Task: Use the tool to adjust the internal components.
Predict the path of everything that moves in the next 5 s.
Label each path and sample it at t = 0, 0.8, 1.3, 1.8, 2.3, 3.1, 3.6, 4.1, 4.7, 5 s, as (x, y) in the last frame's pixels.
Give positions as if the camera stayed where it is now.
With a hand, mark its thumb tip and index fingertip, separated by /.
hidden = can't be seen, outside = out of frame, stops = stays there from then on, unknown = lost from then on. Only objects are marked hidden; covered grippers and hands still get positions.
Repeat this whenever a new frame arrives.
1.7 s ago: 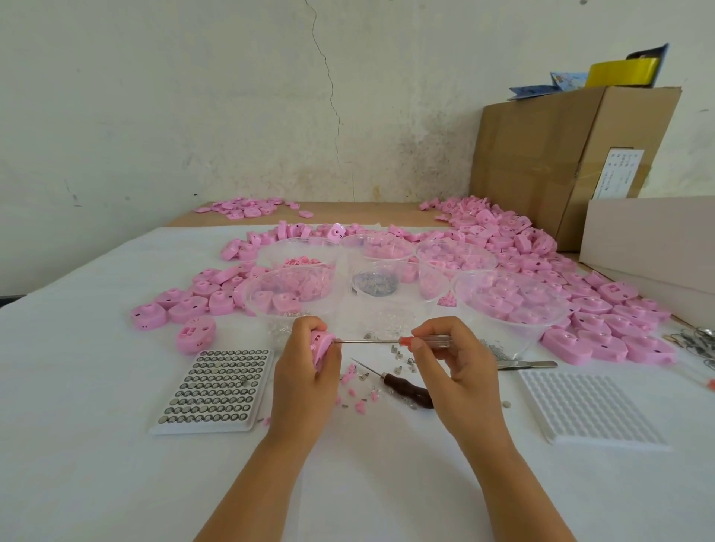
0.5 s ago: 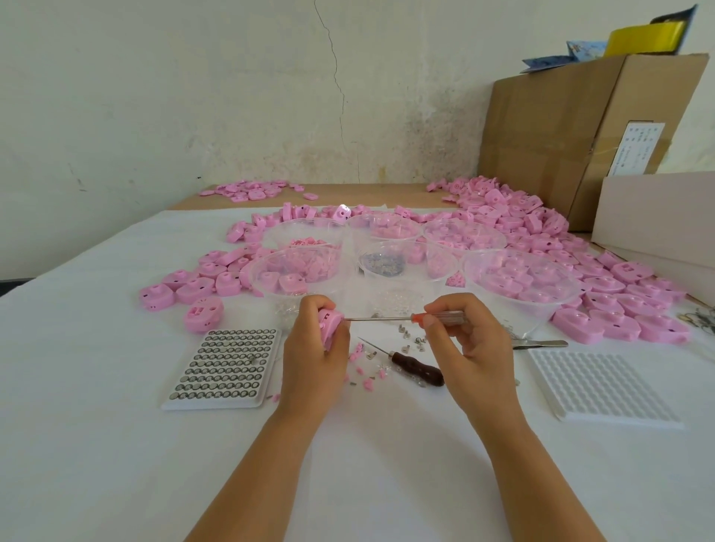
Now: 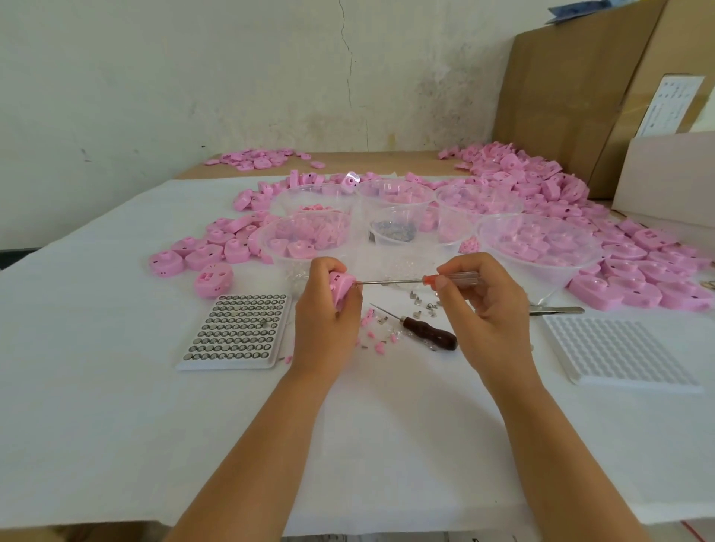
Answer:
pink toy projector shell: (340, 287) (349, 295) (349, 294) (354, 297) (355, 296) (367, 281) (401, 299) (401, 295) (408, 292) (411, 294)
screwdriver with clear and red handle: (429, 280) (433, 275) (430, 276) (432, 277) (455, 254) (457, 274) (454, 293) (441, 314) (449, 313) (451, 311)
left hand: (356, 282)/(347, 271) (371, 285)/(353, 278) (371, 284)/(355, 277) (365, 281)/(355, 280) (373, 285)/(367, 280) (386, 269)/(380, 259) (423, 290)/(416, 286) (420, 293)/(414, 278) (424, 296)/(422, 278) (426, 301)/(424, 283)
right hand: (434, 276)/(436, 274) (438, 274)/(440, 269) (437, 276)/(436, 270) (438, 276)/(438, 270) (464, 250)/(464, 242) (436, 286)/(434, 271) (420, 289)/(410, 281) (421, 286)/(422, 290) (426, 292)/(427, 298) (421, 294)/(427, 298)

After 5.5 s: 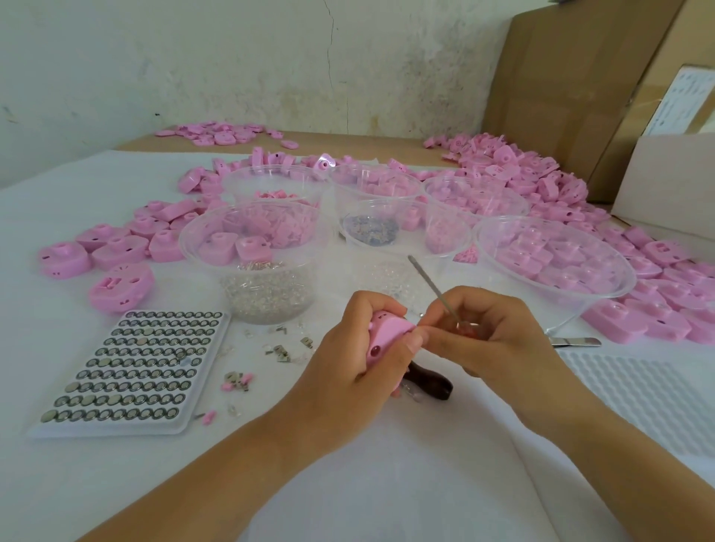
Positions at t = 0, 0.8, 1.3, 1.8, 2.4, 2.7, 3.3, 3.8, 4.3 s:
pink toy projector shell: (388, 336) (325, 293) (331, 296) (335, 298) (335, 299) (331, 298) (327, 294) (326, 294) (322, 285)
screwdriver with clear and red handle: (463, 324) (472, 290) (457, 314) (455, 314) (456, 316) (444, 319) (445, 311) (442, 321) (432, 328)
left hand: (422, 335)/(411, 316) (356, 283)/(340, 271) (363, 289)/(349, 274) (367, 294)/(353, 278) (363, 294)/(351, 280) (353, 291)/(346, 277) (337, 295)/(332, 271) (339, 293)/(334, 271) (334, 282)/(325, 260)
right hand: (410, 334)/(424, 334) (449, 291)/(466, 292) (442, 317)/(450, 326) (438, 319)/(445, 318) (437, 322)/(447, 324) (461, 295)/(432, 321) (434, 314)/(436, 325) (443, 303)/(442, 340) (424, 330)/(430, 366)

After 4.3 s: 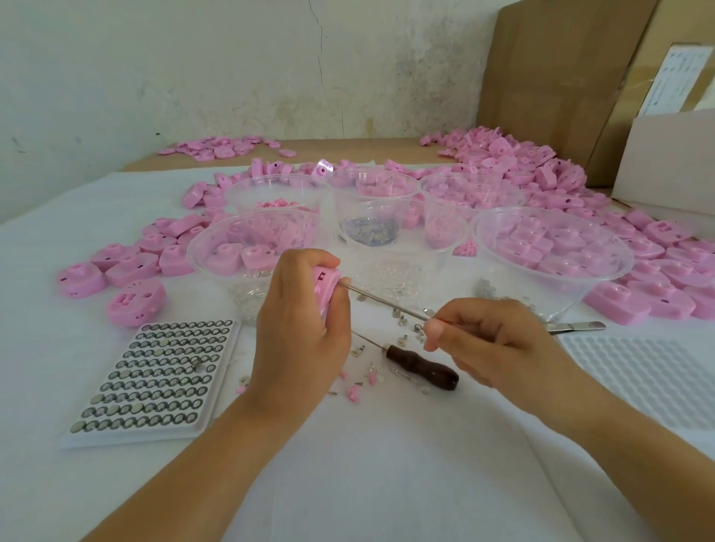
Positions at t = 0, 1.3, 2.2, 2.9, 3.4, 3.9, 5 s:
pink toy projector shell: (325, 287) (349, 295) (355, 308) (354, 305) (363, 309) (343, 302) (365, 312)
screwdriver with clear and red handle: (432, 321) (418, 316) (409, 340) (414, 337) (427, 343) (430, 329) (416, 326)
left hand: (336, 283)/(327, 262) (372, 282)/(372, 252) (363, 299)/(368, 279) (351, 302)/(361, 280) (361, 300)/(370, 278) (350, 292)/(358, 271) (359, 312)/(374, 291)
right hand: (424, 323)/(433, 358) (408, 322)/(441, 376) (407, 345)/(431, 381) (411, 338)/(430, 376) (421, 347)/(421, 386) (424, 333)/(434, 353) (419, 330)/(453, 362)

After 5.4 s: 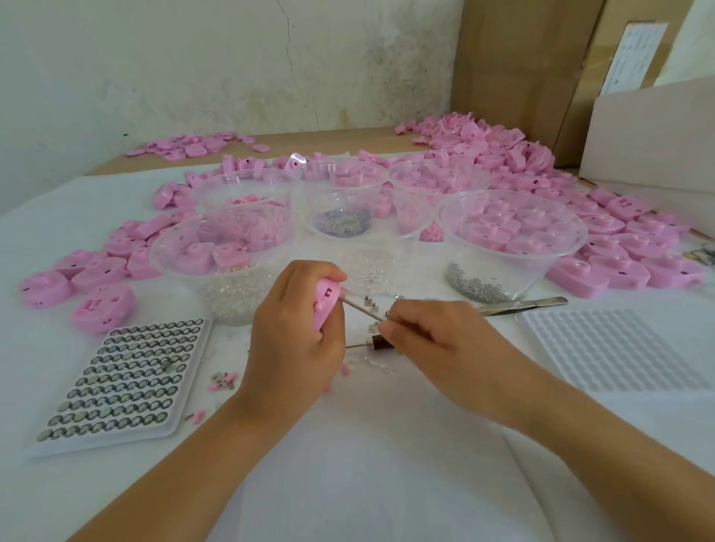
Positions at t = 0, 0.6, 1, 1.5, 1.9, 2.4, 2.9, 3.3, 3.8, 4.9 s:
pink toy projector shell: (325, 302) (310, 291) (295, 275) (300, 281) (302, 282) (305, 281) (289, 277) (290, 280) (290, 276) (329, 342)
screwdriver with clear and red handle: (383, 321) (407, 356) (423, 267) (418, 284) (418, 284) (415, 286) (396, 293) (386, 308) (394, 306) hidden
left hand: (326, 297)/(336, 276) (340, 276)/(338, 252) (332, 268)/(313, 244) (329, 278)/(326, 260) (330, 278)/(329, 265) (328, 284)/(332, 262) (317, 272)/(314, 256) (320, 264)/(316, 260) (310, 258)/(303, 251) (332, 258)/(325, 324)
right hand: (378, 321)/(413, 354) (372, 336)/(378, 369) (416, 270)/(417, 281) (404, 289)/(402, 284) (405, 287)/(402, 282) (404, 290)/(402, 290) (384, 297)/(405, 309) (388, 293)/(374, 323) (392, 287)/(369, 309) (316, 346)/(364, 371)

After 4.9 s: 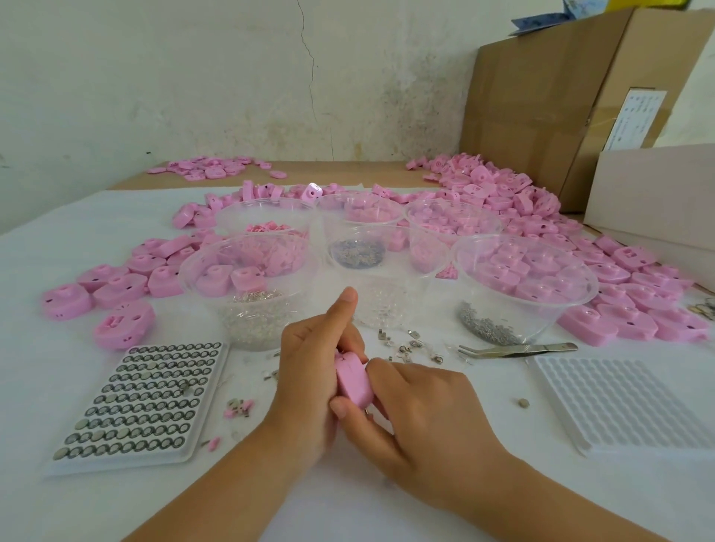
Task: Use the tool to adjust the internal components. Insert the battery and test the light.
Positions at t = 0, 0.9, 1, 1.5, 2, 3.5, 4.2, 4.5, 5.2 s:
pink toy projector shell: (353, 379) (367, 339) (356, 330) (357, 374) (343, 377) (372, 400) (240, 302) (222, 317) (240, 371)
left hand: (361, 297)/(349, 360) (297, 275)/(354, 319) (303, 274)/(351, 312) (336, 267)/(371, 351) (305, 267)/(345, 340) (366, 279)/(336, 350) (235, 211)/(225, 261) (225, 222)/(218, 267) (233, 260)/(217, 329)
right hand: (343, 383)/(383, 409) (379, 350)/(387, 368) (368, 353)/(365, 360) (353, 377)/(396, 398) (335, 384)/(375, 395) (374, 392)/(392, 355) (243, 308)/(280, 260) (222, 329)/(253, 278) (241, 352)/(285, 337)

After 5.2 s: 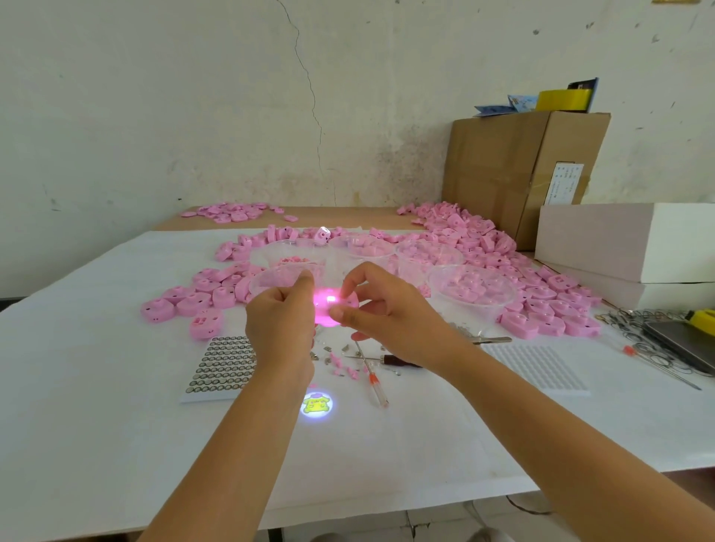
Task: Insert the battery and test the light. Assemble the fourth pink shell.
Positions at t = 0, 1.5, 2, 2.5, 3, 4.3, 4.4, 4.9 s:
pink toy projector shell: (331, 306) (149, 370) (9, 306) hidden hidden hidden hidden hidden
pink toy shell with open battery slot: (207, 323) (207, 323) (207, 323) (209, 320) (216, 317) (349, 309) (355, 311) (345, 302)
left hand: (306, 273)/(303, 304) (157, 378)/(160, 364) (130, 323)/(106, 298) (210, 318)/(201, 307) (222, 324)/(212, 321) (369, 326)/(351, 280) (374, 330)/(354, 280) (358, 315)/(339, 273)
right hand: (324, 306)/(342, 299) (246, 348)/(245, 354) (247, 345)/(249, 355) (252, 351)/(251, 360) (254, 352)/(251, 359) (375, 367)/(369, 364) (375, 367)/(370, 366) (392, 380)/(398, 368)

